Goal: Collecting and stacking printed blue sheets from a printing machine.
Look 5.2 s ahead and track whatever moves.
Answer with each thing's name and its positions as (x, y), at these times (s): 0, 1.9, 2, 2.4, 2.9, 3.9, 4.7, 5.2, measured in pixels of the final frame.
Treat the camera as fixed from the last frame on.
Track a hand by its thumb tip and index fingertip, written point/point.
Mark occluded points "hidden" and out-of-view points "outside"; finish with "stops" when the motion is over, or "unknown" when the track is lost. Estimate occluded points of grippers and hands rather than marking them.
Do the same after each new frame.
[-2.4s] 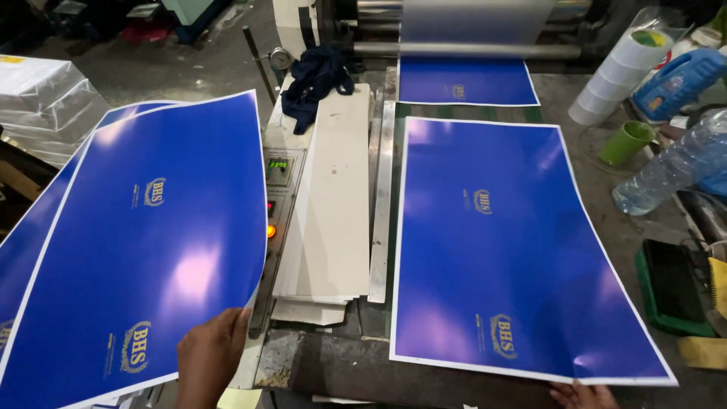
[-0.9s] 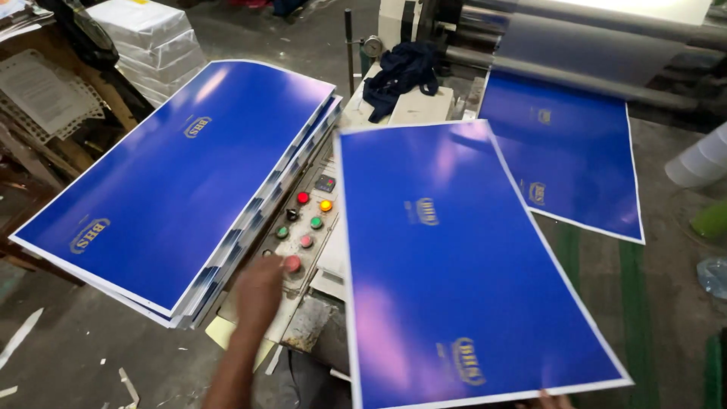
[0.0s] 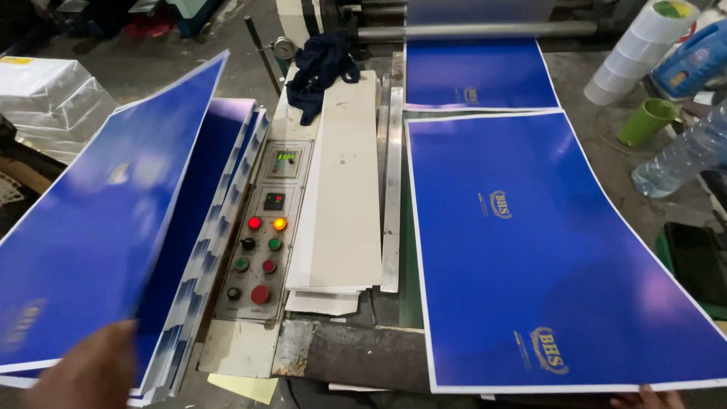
blue BHS printed sheet: (523, 244) (480, 81) (480, 81) (480, 81) (480, 81) (480, 81) hidden hidden
blue BHS printed sheet: (102, 222) hidden hidden hidden (520, 236) (490, 76) stops
blue BHS printed sheet: (187, 216) (187, 216) (187, 216) (89, 232) (161, 241) (299, 258) hidden hidden
blue BHS printed sheet: hidden hidden hidden (37, 279) (37, 279) (37, 279) (37, 279) (93, 232)
left hand: (146, 365)/(139, 366) (170, 344)/(124, 343) (163, 357)/(118, 358) (83, 353)/(81, 363) (255, 315)/(249, 323) (456, 305)/(446, 298) (162, 366)/(126, 360) (89, 347)/(87, 355)

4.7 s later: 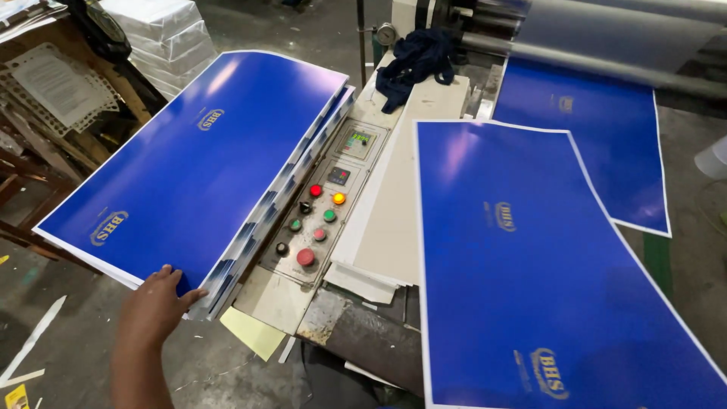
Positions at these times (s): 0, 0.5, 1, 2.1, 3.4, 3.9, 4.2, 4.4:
blue BHS printed sheet: hidden hidden (586, 281) (615, 97) stops
blue BHS printed sheet: (193, 168) (226, 151) (331, 196) (389, 258) hidden (625, 284) (610, 244) (585, 136)
blue BHS printed sheet: hidden (190, 175) (190, 175) (190, 175) (218, 167) (242, 193) (240, 196) (247, 193)
left hand: (205, 291)/(178, 276) (160, 253)/(156, 259) (343, 279)/(335, 282) (493, 365)/(486, 341) (239, 258)/(231, 264) (313, 272)/(300, 283) (315, 276)/(304, 286) (321, 281)/(316, 280)

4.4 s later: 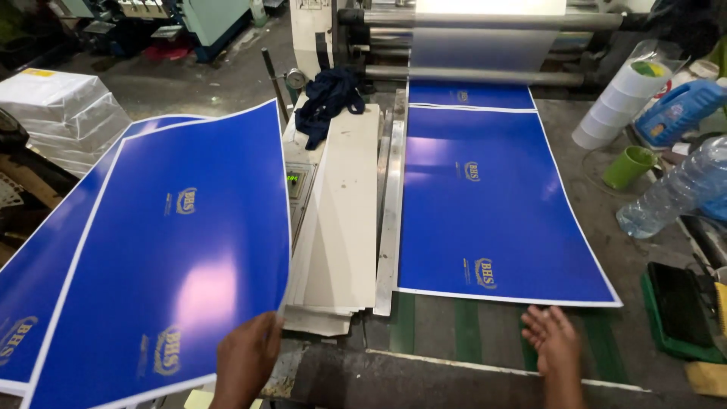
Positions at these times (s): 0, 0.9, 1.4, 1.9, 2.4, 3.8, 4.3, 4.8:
blue BHS printed sheet: (182, 250) (373, 270) (412, 260) (455, 249) (499, 238) (450, 133) stops
blue BHS printed sheet: (40, 261) (40, 261) (99, 246) (135, 227) (206, 254) (409, 261) hidden hidden
blue BHS printed sheet: hidden hidden hidden hidden (85, 256) (85, 256) (100, 246) (190, 234)
left hand: (280, 320)/(274, 321) (289, 316)/(286, 300) (126, 391)/(103, 399) (160, 330)/(155, 332) (302, 317)/(296, 319) (194, 336)/(179, 328) (82, 380)/(72, 396) (254, 325)/(247, 331)
right hand: (543, 314)/(544, 304) (490, 362)/(487, 351) unknown

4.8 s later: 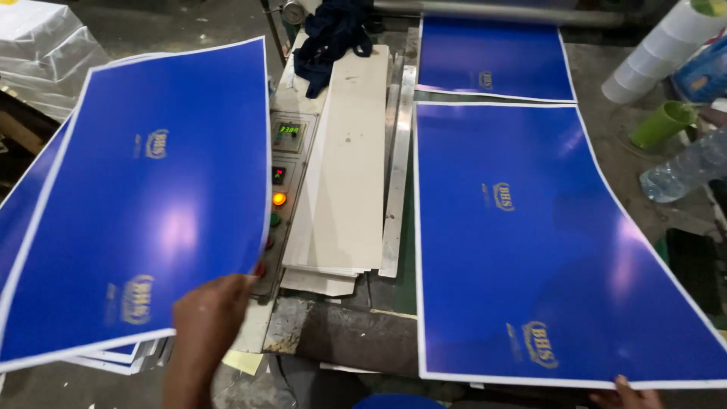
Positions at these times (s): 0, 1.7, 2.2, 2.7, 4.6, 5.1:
blue BHS printed sheet: (153, 199) (409, 216) hidden hidden (484, 73) (484, 73)
blue BHS printed sheet: (20, 216) (20, 216) (52, 213) (176, 207) hidden hidden
blue BHS printed sheet: hidden hidden (32, 225) (32, 225) (32, 225) (60, 206)
left hand: (249, 282)/(242, 288) (171, 309)/(155, 308) (47, 326)/(40, 352) (290, 275)/(276, 288) (183, 287)/(182, 285) (113, 341)/(105, 342)

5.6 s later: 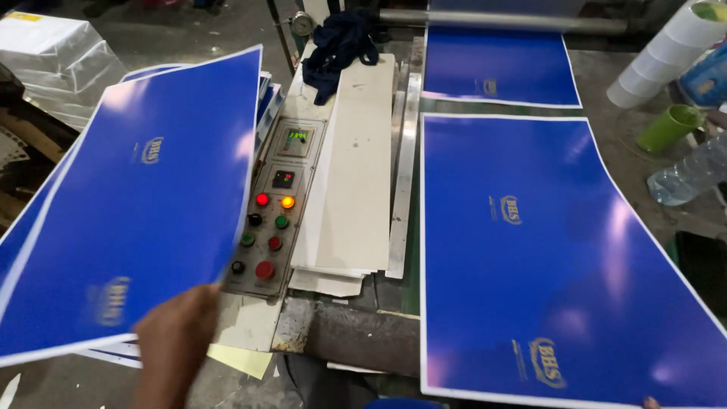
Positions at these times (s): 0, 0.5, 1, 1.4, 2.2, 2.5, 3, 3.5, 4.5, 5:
blue BHS printed sheet: (532, 250) (512, 178) (505, 58) (505, 58) (505, 58) (505, 58) (505, 58) (505, 58) hidden hidden
blue BHS printed sheet: (142, 199) (171, 232) (232, 261) (304, 264) hidden hidden (539, 224) (517, 29) stops
blue BHS printed sheet: (13, 236) (13, 236) (13, 236) (13, 236) (13, 236) (111, 194) (134, 196) (117, 190) (378, 233) (451, 238)
blue BHS printed sheet: hidden hidden hidden hidden hidden hidden hidden (196, 216) (119, 215) (110, 205)
left hand: (214, 293)/(210, 298) (302, 286)/(296, 284) (385, 298)/(383, 290) (433, 313)/(425, 292) (160, 332)/(140, 337) (54, 310)/(43, 324) (113, 305)/(101, 317) (144, 291)/(150, 287) (252, 290)/(243, 283) (196, 314)/(193, 318)
right hand: (649, 386)/(650, 376) (570, 281)/(569, 276) (449, 327)/(447, 307) (435, 328)/(430, 317) unknown

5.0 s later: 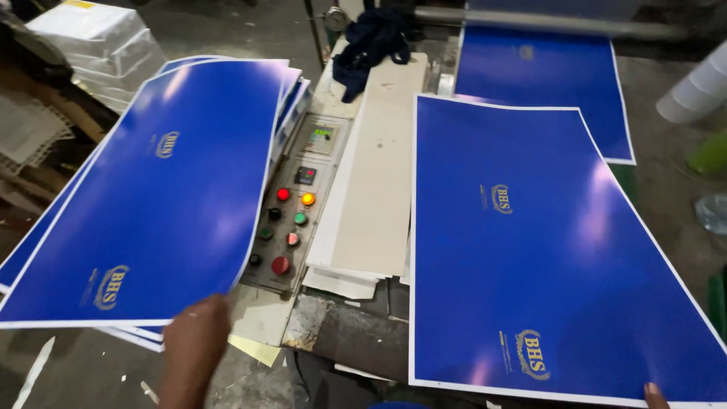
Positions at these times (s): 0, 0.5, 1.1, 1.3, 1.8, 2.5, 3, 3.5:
blue BHS printed sheet: (478, 254) (555, 266) (563, 200) (574, 94) stops
blue BHS printed sheet: (153, 193) (180, 202) (177, 194) (153, 183) (261, 242) (450, 231) (558, 264) (549, 242)
blue BHS printed sheet: hidden (274, 247) (258, 261) (258, 261) (250, 248) (240, 249) (252, 234) (235, 226)
left hand: (222, 303)/(218, 307) (255, 280)/(222, 303) (199, 256)/(193, 262) (126, 279)/(132, 278) (428, 299)/(423, 297) (386, 324)/(381, 307) (408, 380)/(393, 314) (333, 307)/(332, 294)

